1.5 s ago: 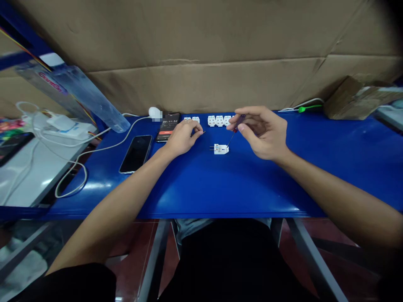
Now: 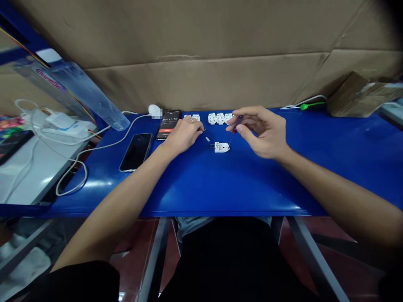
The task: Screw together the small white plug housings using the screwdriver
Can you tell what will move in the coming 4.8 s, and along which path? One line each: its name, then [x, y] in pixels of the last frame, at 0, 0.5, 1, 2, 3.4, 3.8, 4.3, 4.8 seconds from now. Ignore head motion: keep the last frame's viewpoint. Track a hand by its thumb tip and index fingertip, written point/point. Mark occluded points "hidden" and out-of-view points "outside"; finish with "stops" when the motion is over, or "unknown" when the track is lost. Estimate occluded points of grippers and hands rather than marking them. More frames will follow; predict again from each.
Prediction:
small screwdriver: [234, 131] [235, 131] [234, 130] [234, 130] hidden hidden [214, 109] [221, 107]
white plug housing: [222, 147] [222, 147] [222, 147] [222, 147] [210, 136] [203, 119] stops
tiny metal plug part: [207, 139] [208, 139] [206, 138] [189, 134] stops
left hand: [200, 131]/[202, 132] [205, 136]/[208, 134] [204, 137]/[204, 139] [204, 125]/[207, 127] [198, 160]/[192, 161] [211, 155]/[200, 157] [215, 153]/[207, 156] [214, 156]/[207, 158]
right hand: [235, 129]/[233, 114] [236, 129]/[232, 113] [235, 131]/[232, 115] [237, 129]/[234, 113] [214, 132]/[214, 132] [208, 117]/[207, 116] [216, 117]/[212, 115] [219, 118]/[216, 116]

